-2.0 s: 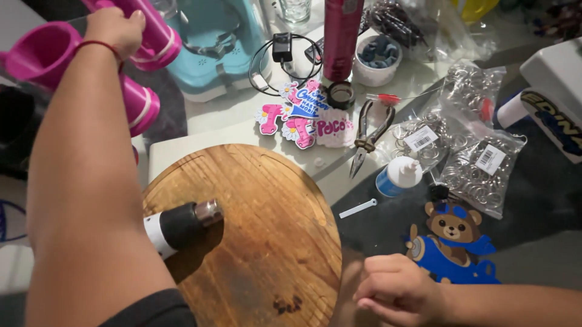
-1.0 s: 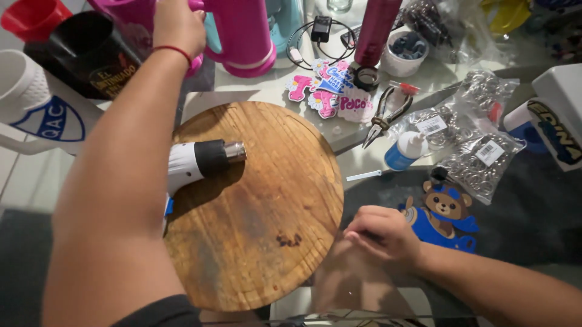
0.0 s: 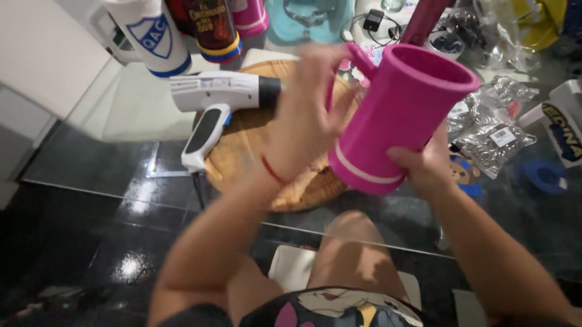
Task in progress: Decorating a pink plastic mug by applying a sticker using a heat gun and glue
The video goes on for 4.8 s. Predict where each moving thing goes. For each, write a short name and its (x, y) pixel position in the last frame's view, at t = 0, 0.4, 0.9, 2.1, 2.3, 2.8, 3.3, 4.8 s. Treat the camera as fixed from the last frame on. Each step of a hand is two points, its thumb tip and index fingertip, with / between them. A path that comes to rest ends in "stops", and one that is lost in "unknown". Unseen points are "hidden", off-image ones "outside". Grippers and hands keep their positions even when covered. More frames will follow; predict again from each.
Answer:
pink plastic mug with white stripe: (400, 118) (406, 119) (405, 117) (415, 118) (418, 119) (412, 124) (417, 121) (406, 123)
white and black heat gun: (223, 94) (223, 94) (222, 92) (254, 175) (260, 165) (246, 155) (249, 185) (191, 122)
left hand: (360, 80)/(347, 50) (348, 149)/(340, 124) (226, 120)/(209, 129) (261, 215)/(252, 181) (262, 210)/(247, 171) (265, 207)/(218, 155) (242, 202)/(197, 157) (222, 170)/(216, 144)
right hand: (391, 150)/(409, 98) (382, 149)/(415, 104) (400, 150)/(422, 104) (400, 161)/(438, 110) (400, 164)/(440, 117) (393, 168)/(428, 116) (394, 163)/(440, 116) (403, 156)/(419, 110)

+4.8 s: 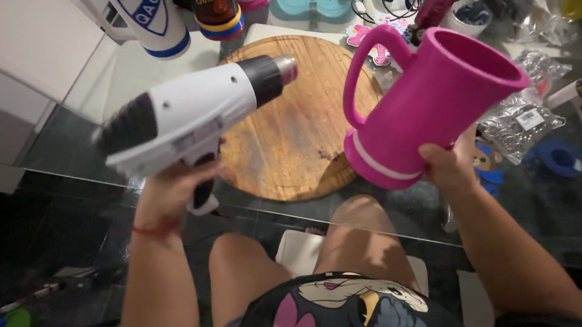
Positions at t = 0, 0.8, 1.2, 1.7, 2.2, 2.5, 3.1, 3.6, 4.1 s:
pink plastic mug with white stripe: (427, 107) (425, 119) (452, 106) (495, 85) (499, 90) (493, 89) (496, 80) (500, 83) (504, 113)
white and black heat gun: (191, 111) (222, 78) stops
left hand: (226, 161)/(219, 133) (261, 105)/(242, 98) (441, 156)/(411, 86) (448, 202)/(423, 132) (472, 159)/(437, 76) (457, 165)/(427, 91) (443, 209)/(464, 174) (473, 149)/(449, 70) (454, 169)/(435, 91)
right hand: (424, 145)/(442, 93) (409, 160)/(426, 110) (414, 160)/(462, 111) (461, 125)/(557, 76) (467, 149)/(523, 92) (468, 147)/(502, 89) (487, 123)/(527, 64) (471, 135)/(512, 79) (429, 116)/(405, 120)

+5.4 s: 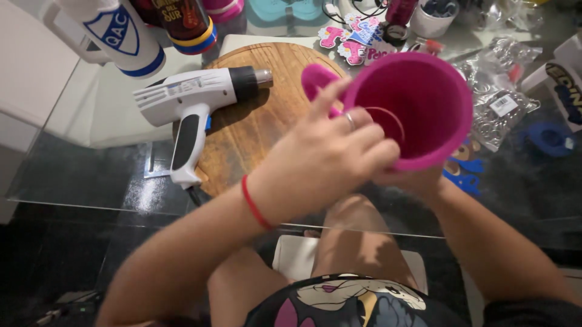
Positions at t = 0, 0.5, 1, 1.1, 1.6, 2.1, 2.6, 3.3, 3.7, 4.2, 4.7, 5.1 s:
pink plastic mug with white stripe: (405, 111) (346, 47) (307, 4) outside (285, 18) stops
white and black heat gun: (194, 94) (194, 94) (194, 94) (194, 94) (194, 94) (194, 94) (194, 94) (193, 91) (168, 103) (201, 96) (188, 113) (167, 98)
pink and white Poco sticker: hidden hidden hidden hidden hidden hidden (284, 135) (265, 151) stops
right hand: (375, 148)/(440, 95) (335, 173)/(341, 140) (343, 167)/(339, 156) (341, 168)/(337, 159) (340, 171)/(348, 172) (338, 171)/(340, 170) (330, 174)/(329, 168) (331, 163)/(332, 159) (334, 163)/(333, 160) (336, 165)/(337, 166) stops

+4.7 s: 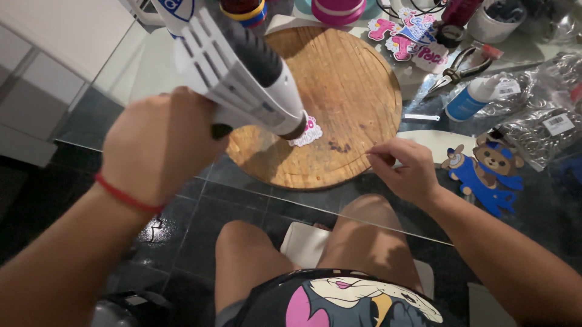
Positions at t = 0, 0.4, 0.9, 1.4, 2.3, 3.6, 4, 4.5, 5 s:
white and black heat gun: (241, 77) (224, 60) (171, 57) (175, 62) (245, 65) (279, 50) (250, 51) (237, 59) (235, 59)
left hand: (222, 119)/(204, 137) (222, 104)/(180, 134) (186, 116)/(144, 105) (173, 122)/(148, 119) (215, 113)/(200, 121) (235, 81)/(227, 90) (239, 89)/(207, 83) (250, 83)/(219, 91) (318, 167)/(302, 133)
right hand: (369, 155)/(370, 156) (367, 156)/(368, 159) (297, 162)/(301, 129) (325, 134)/(335, 128) (372, 101)/(380, 113) (388, 86)/(393, 100) (390, 86)/(395, 101) (388, 89)/(388, 97) (389, 88)/(390, 95)

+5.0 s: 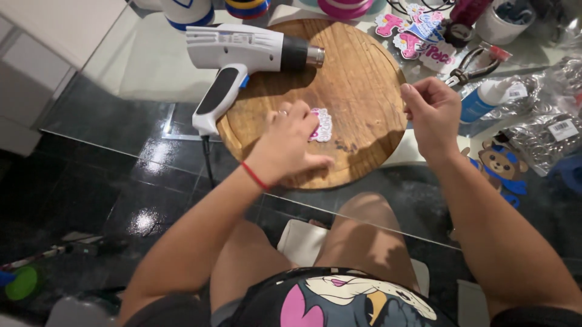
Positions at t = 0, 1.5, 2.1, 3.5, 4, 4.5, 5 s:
blue and white glue bottle: (480, 102) (476, 87) (351, 88) (339, 104) (332, 105) (335, 102) (344, 100)
left hand: (327, 165)/(311, 129) (308, 155)/(302, 136) (307, 156)/(301, 139) stops
right hand: (404, 86)/(404, 94) (453, 93)/(475, 75) (356, 80)/(362, 82) (332, 101)/(344, 89) (326, 105)/(339, 89) (327, 103)/(342, 90) (331, 100)/(351, 91)

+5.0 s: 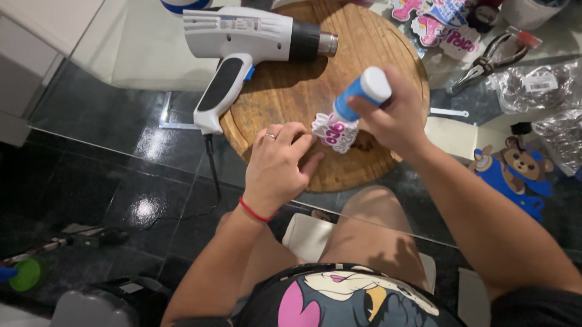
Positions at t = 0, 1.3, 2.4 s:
blue and white glue bottle: (362, 95) (363, 111) (361, 97)
right hand: (348, 96)/(370, 86) (350, 109)/(371, 97) (348, 98)/(371, 91)

